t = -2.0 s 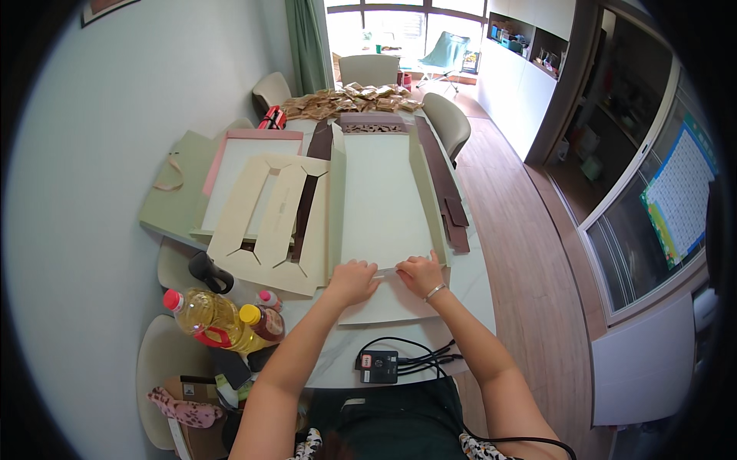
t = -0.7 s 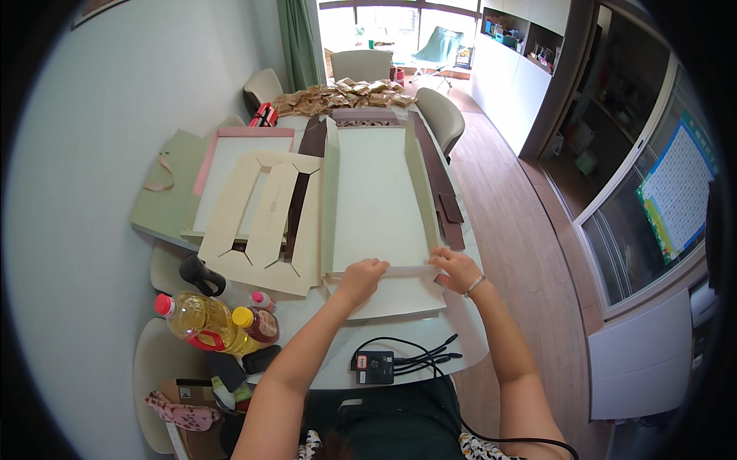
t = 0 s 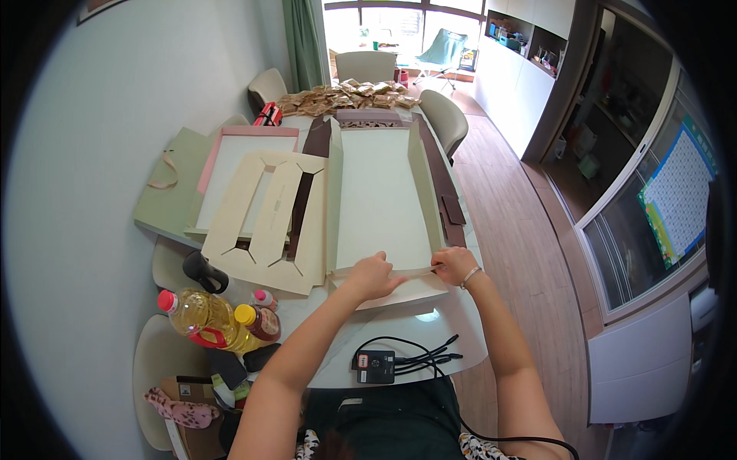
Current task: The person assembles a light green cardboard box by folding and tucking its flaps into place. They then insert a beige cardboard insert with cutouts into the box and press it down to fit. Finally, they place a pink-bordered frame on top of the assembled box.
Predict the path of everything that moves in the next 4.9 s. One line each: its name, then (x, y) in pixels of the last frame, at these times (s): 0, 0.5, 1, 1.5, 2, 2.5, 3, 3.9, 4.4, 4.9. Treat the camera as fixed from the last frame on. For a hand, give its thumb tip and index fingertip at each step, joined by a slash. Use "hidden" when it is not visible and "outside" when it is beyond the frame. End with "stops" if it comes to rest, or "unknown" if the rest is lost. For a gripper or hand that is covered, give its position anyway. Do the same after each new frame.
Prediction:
left hand: (397, 284)/(385, 274) (388, 292)/(385, 271) (388, 284)/(384, 274) (390, 269)/(386, 257) (393, 257)/(386, 240) (370, 276)/(366, 253) (352, 283)/(351, 264) (385, 294)/(378, 281) stops
right hand: (439, 267)/(436, 267) (438, 267)/(438, 265) (439, 254)/(438, 253) (425, 264)/(412, 243) (407, 269)/(402, 248) (406, 268)/(408, 252) (395, 273)/(405, 262) (391, 279)/(396, 281) (388, 273)/(394, 272) (394, 277)/(395, 279)

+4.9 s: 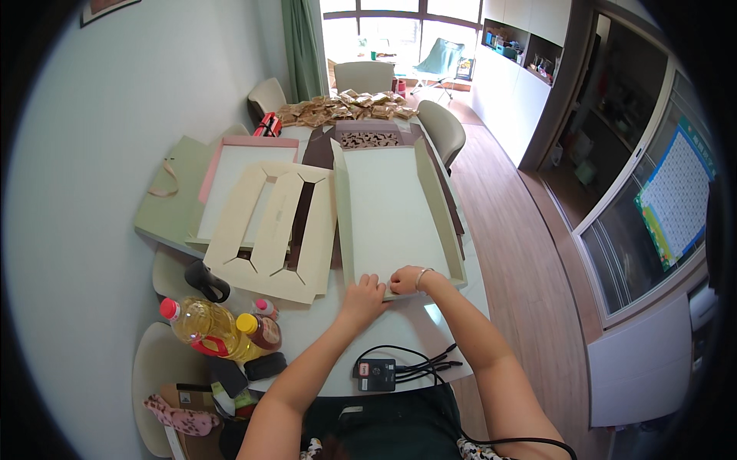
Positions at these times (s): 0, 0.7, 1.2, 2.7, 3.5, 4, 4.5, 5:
left hand: (388, 304)/(378, 291) (386, 310)/(380, 296) (386, 315)/(378, 298) stops
right hand: (393, 286)/(394, 287) (389, 291)/(394, 292) (381, 294)/(383, 297) (402, 309)/(398, 296) (378, 296)/(382, 297) (406, 312)/(418, 296) (420, 311)/(429, 294) (430, 308)/(436, 297)

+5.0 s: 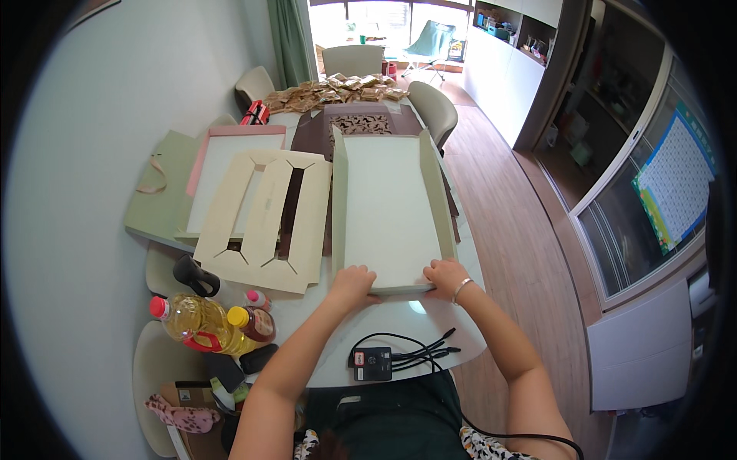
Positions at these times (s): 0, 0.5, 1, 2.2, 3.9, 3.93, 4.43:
left hand: (377, 301)/(364, 285) (352, 297)/(352, 284) (346, 300)/(346, 292) (402, 301)/(392, 289) (362, 308)/(360, 290) (362, 308)/(360, 288) (346, 283)/(331, 278)
right hand: (426, 292)/(432, 281) (438, 291)/(441, 282) (367, 297)/(369, 291) (423, 295)/(417, 285) (374, 311)/(372, 303) (372, 312)/(370, 304) (369, 309)/(366, 301)

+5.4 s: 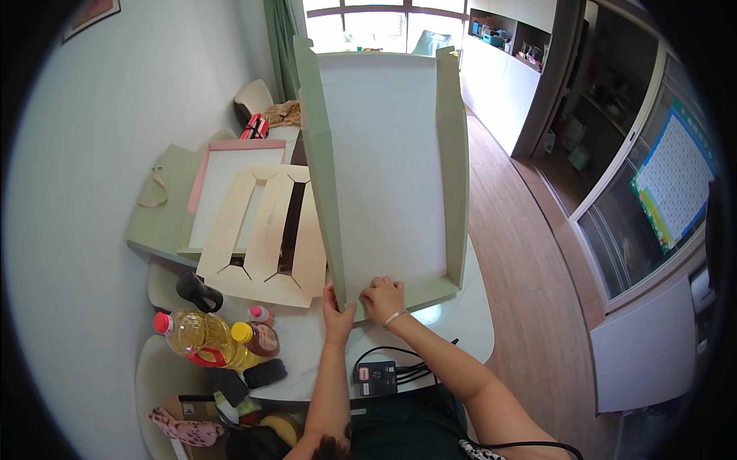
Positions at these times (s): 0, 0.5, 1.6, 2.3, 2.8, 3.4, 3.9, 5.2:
light green cardboard box tray: (385, 178) (404, 168) (392, 173) (362, 190) (356, 185) (395, 167) (393, 168) (427, 166)
left hand: (354, 299)/(339, 283) (354, 300)/(342, 287) (352, 299)/(347, 293) (348, 284)/(336, 280) (348, 287)/(333, 279) (360, 296)/(342, 273) (359, 300)/(345, 280) (365, 295)/(357, 281)
right hand: (363, 300)/(363, 300) (366, 313)/(366, 295) (369, 311)/(363, 299) (363, 319)/(361, 315) (361, 320)/(358, 315) (372, 316)/(364, 305) (364, 316)/(361, 304) (389, 305)/(400, 285)

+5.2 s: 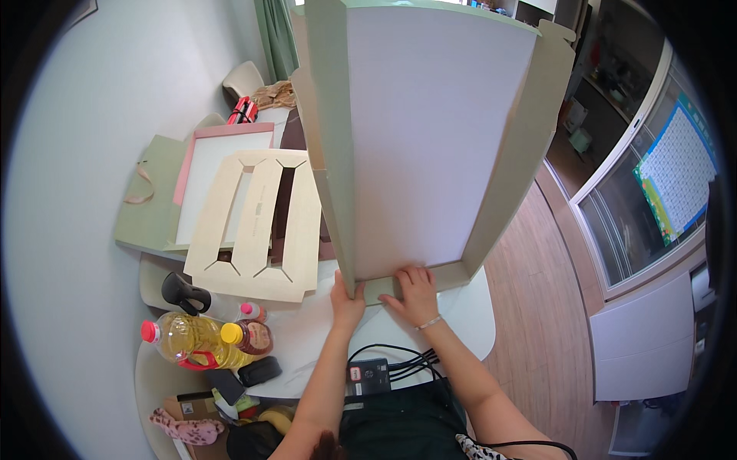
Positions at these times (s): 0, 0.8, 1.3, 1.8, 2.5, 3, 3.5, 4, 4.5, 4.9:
light green cardboard box tray: (424, 147) (419, 145) (421, 148) (382, 153) (372, 113) (398, 114) (362, 124) (358, 121) (367, 125) (368, 128)
left hand: (360, 285)/(351, 271) (347, 267)/(338, 250) (321, 256)/(303, 239) (375, 269)/(372, 262) (402, 253)/(394, 246) (405, 256)/(403, 255) (409, 266)/(411, 256) (413, 272)/(414, 255) (410, 281)/(414, 260) (412, 271)/(415, 258)
right hand: (385, 296)/(396, 274) (428, 288)/(425, 272) (402, 279)/(395, 263) (394, 294)/(396, 280) (414, 262)/(421, 248) (423, 260)/(428, 251) (417, 263)/(424, 252) (412, 266)/(424, 252) (409, 262)/(420, 253) (415, 260)/(423, 253)

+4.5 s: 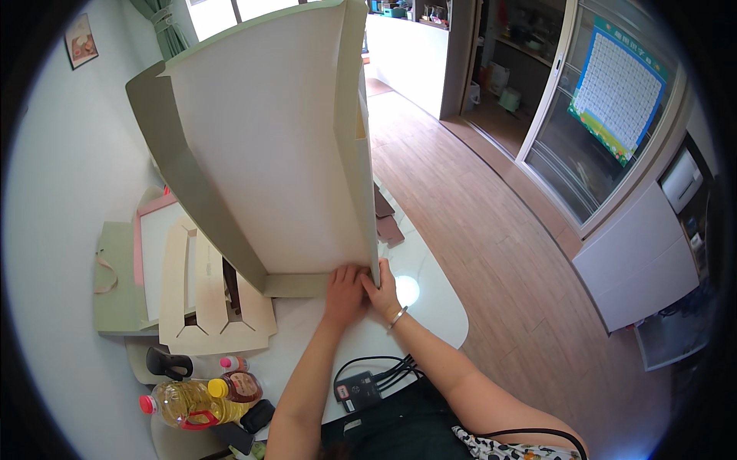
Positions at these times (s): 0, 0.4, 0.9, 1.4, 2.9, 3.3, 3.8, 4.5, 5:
light green cardboard box tray: (282, 159) (285, 161) (275, 161) (278, 160) (303, 157) (322, 141) (300, 190) (321, 196) (339, 211)
left hand: (369, 292)/(366, 271) (369, 282)/(367, 269) (373, 289)/(370, 269) (357, 290)/(361, 270) (365, 294)/(364, 276) (346, 292)/(346, 287) (320, 282)/(320, 273) (305, 285)/(306, 281) (306, 297)/(287, 279)
right hand: (362, 275)/(370, 263) (367, 271)/(373, 262) (370, 271)/(375, 258) (376, 268)/(380, 258) (379, 264)/(380, 259) (392, 247)/(392, 238) (379, 253)/(372, 250) (381, 263)/(380, 247) (353, 270)/(360, 253)

